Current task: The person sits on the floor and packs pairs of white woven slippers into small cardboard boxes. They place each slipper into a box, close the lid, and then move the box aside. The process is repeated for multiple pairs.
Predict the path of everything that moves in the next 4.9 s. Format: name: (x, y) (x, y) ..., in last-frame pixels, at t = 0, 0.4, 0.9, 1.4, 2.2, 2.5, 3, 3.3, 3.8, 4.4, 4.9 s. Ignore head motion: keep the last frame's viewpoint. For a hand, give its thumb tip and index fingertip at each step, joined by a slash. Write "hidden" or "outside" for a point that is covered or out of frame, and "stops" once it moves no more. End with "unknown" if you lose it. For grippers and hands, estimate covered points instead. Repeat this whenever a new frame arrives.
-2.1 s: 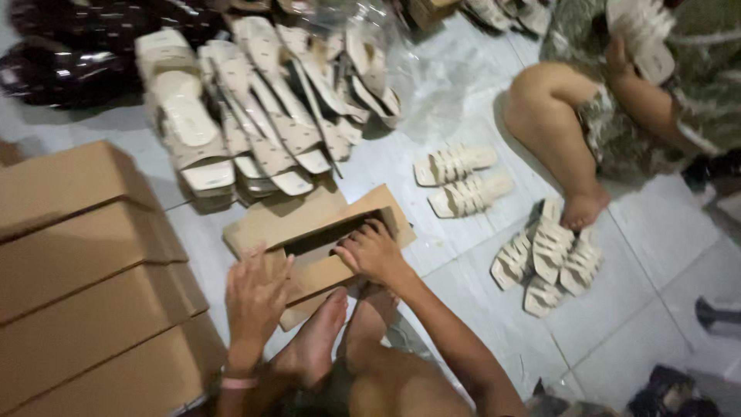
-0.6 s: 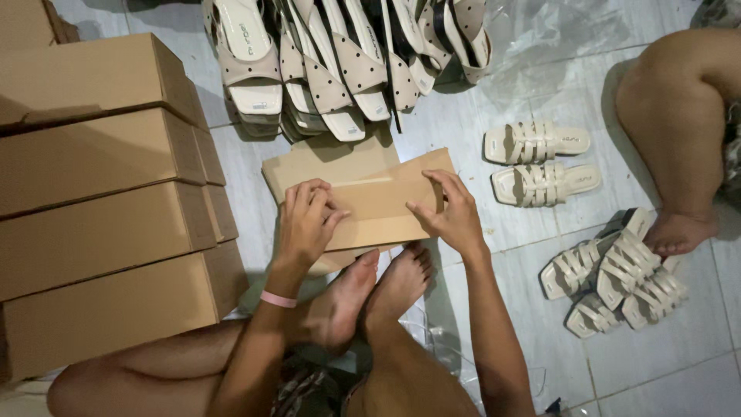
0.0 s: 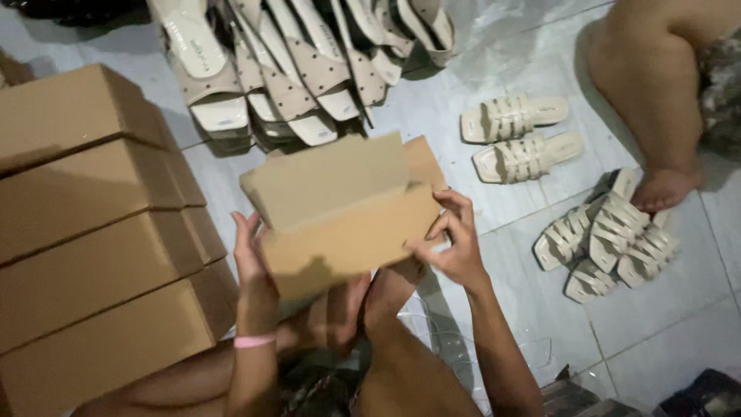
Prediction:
brown cardboard shoe box: (342, 220) (346, 203) (342, 200) (326, 198) stops
white woven slipper: (614, 226) (614, 226) (614, 226) (600, 234) (414, 226) (384, 225) (374, 221) (358, 217) (353, 213) (327, 203) (327, 203)
white woven slipper: (648, 253) (648, 253) (648, 253) (613, 261) (506, 215) (452, 192) (474, 225) (463, 236) (462, 236) (424, 250) (408, 229)
left hand: (232, 218)/(263, 208) (269, 181)/(280, 190) (262, 199)/(270, 215) (246, 211)/(230, 196) (345, 287)/(345, 258) (335, 270)/(318, 241) (314, 251)/(323, 231) (311, 227)/(314, 200) (300, 244)/(298, 206) (367, 242)/(382, 228) (358, 266)/(366, 227)
right hand: (411, 241)/(433, 232) (408, 249)/(401, 221) (602, 233)/(650, 215) (606, 248)/(627, 245) (404, 246)/(425, 233) (404, 262)/(433, 238) (506, 236)/(522, 230) (503, 247)/(526, 226) (515, 253)/(524, 235) (483, 245)/(475, 229) (426, 217)/(391, 209)

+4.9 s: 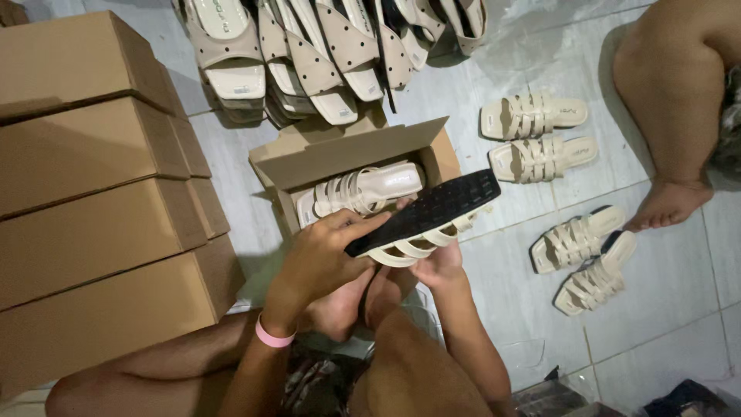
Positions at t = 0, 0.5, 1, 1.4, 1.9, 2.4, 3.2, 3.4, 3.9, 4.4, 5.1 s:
brown cardboard shoe box: (353, 176) (353, 176) (353, 176) (353, 176) (330, 200) (332, 205) (343, 208) (340, 202) (330, 223) (328, 207) (333, 210)
white woven slipper: (424, 220) (405, 201) (379, 190) (361, 188) (346, 198) (346, 198) (346, 198) (346, 198) (346, 198) hidden hidden
left hand: (374, 254)/(387, 214) (350, 249)/(366, 209) (315, 218)/(323, 193) (300, 216)/(306, 207) (256, 232)/(233, 194) (269, 241)/(262, 200) (303, 253)/(269, 210) (297, 247)/(263, 203) (293, 244)/(266, 203) (288, 241)/(232, 201) (311, 251)/(317, 240)
right hand: (443, 209)/(408, 197) (481, 191)/(439, 187) (419, 191)/(425, 166) (398, 194)/(403, 165) (429, 201)/(433, 160) (416, 225)/(414, 173) (396, 227)/(419, 174) (394, 215)/(416, 174) (314, 200)/(300, 142) (330, 229)/(299, 201) (370, 241)/(342, 216)

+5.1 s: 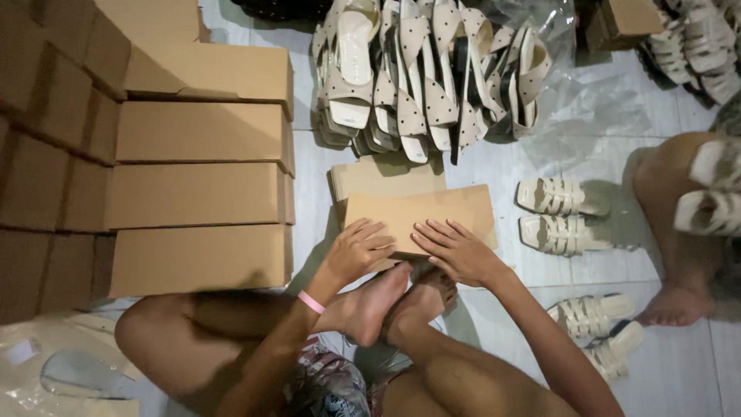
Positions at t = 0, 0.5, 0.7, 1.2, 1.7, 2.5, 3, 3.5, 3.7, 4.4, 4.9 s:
brown cardboard shoe box: (405, 229) (406, 228) (408, 219) (380, 204) (227, 33) (195, 53) stops
brown cardboard shoe box: (477, 214) (477, 214) (477, 214) (477, 214) (477, 214) (422, 214) (441, 214) (417, 222) (420, 222) (427, 221) (433, 221)
left hand: (384, 256)/(392, 249) (381, 261)/(388, 245) (388, 258)/(394, 242) (403, 250)/(370, 232) (221, 30)/(235, 58) (385, 255)/(394, 248) (391, 272)/(387, 234) (390, 219)/(390, 196) (398, 226)/(405, 206) (392, 221)/(404, 216) (404, 225)/(400, 212)
right hand: (430, 262)/(413, 235) (441, 261)/(417, 239) (439, 264)/(420, 230) (403, 270)/(431, 204) (380, 281)/(375, 257) (418, 269)/(415, 254) (473, 262)/(486, 242) (435, 221)/(462, 207) (445, 210)/(461, 204) (463, 239)/(471, 222) (482, 227)/(481, 218)

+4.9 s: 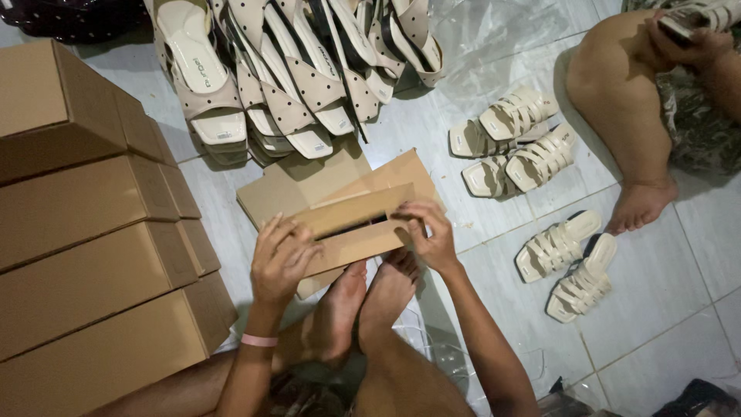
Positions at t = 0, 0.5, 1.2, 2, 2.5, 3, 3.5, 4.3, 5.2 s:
white woven slipper: (556, 246) (556, 246) (556, 246) (556, 246) (547, 230) (470, 264) (437, 252) (370, 230) (338, 215)
white woven slipper: (581, 280) (581, 280) (581, 280) (581, 280) (550, 275) (505, 238) (442, 208) (476, 249) (445, 229)
left hand: (316, 250)/(304, 239) (324, 232)/(311, 227) (269, 213)/(289, 210) (263, 256)/(255, 250) (295, 269)/(280, 260) (408, 307)/(396, 255) (374, 302)/(381, 274) (314, 246)/(319, 220) (391, 274)/(405, 231)
right hand: (403, 219)/(400, 209) (387, 215)/(399, 180) (400, 253)/(395, 230) (564, 271)/(600, 252) (535, 257)/(566, 240) (462, 271)/(471, 262) (418, 259)/(430, 254) (502, 282)/(518, 276) (473, 239)/(448, 218)

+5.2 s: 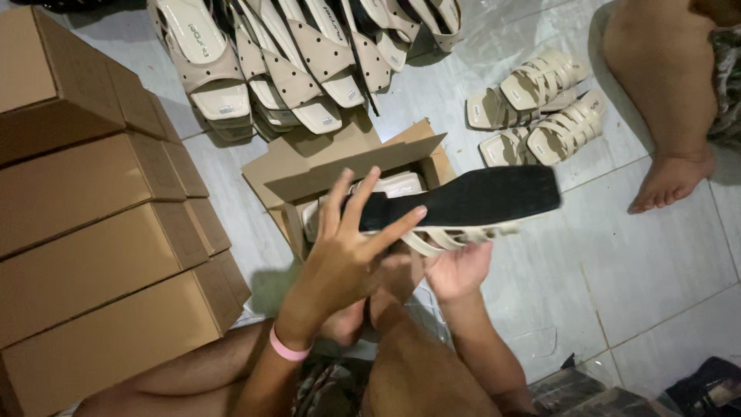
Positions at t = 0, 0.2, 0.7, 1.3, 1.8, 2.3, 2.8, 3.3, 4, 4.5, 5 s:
brown cardboard shoe box: (353, 185) (353, 185) (353, 185) (353, 185) (348, 183) (348, 198) (355, 194) (358, 194) (352, 193) (351, 207) (345, 202)
white woven slipper: (457, 206) (429, 209) (378, 202) (372, 201) (355, 195) (355, 195) (355, 195) (355, 195) (355, 195) hidden hidden
left hand: (399, 255)/(414, 210) (383, 252)/(402, 209) (338, 237)/(329, 215) (327, 237)/(322, 218) (278, 221)/(271, 178) (284, 224)/(301, 198) (304, 221)/(291, 181) (315, 229)/(297, 194) (309, 223)/(269, 183) (300, 233)/(279, 204) (322, 238)/(330, 227)
right hand: (486, 216)/(461, 194) (454, 219)/(436, 206) (420, 205)/(424, 176) (414, 199)/(413, 180) (429, 216)/(428, 167) (414, 217)/(415, 168) (412, 228)/(415, 181) (396, 219)/(417, 171) (318, 156)/(294, 117) (373, 238)/(348, 216) (374, 237)/(348, 216)

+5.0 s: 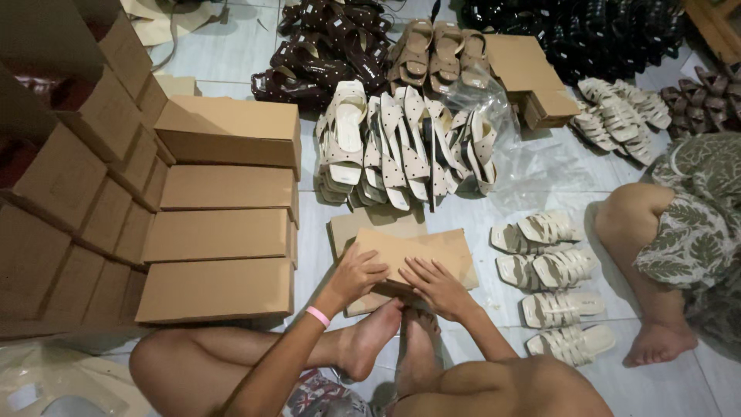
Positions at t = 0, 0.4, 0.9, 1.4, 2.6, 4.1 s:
brown cardboard shoe box: (399, 261) (394, 260) (398, 263) (366, 251) (216, 179) (216, 179)
brown cardboard shoe box: (455, 255) (455, 255) (455, 255) (455, 255) (410, 270) (400, 265)
left hand: (377, 281)/(387, 273) (369, 281)/(381, 270) (377, 292)/(375, 282) (367, 272)/(327, 269) (377, 303)/(386, 291) (374, 262)/(379, 252)
right hand: (416, 291)/(402, 268) (432, 297)/(413, 273) (417, 295)/(425, 245) (416, 288)/(436, 247) (404, 306)/(402, 301) (432, 255)/(438, 248)

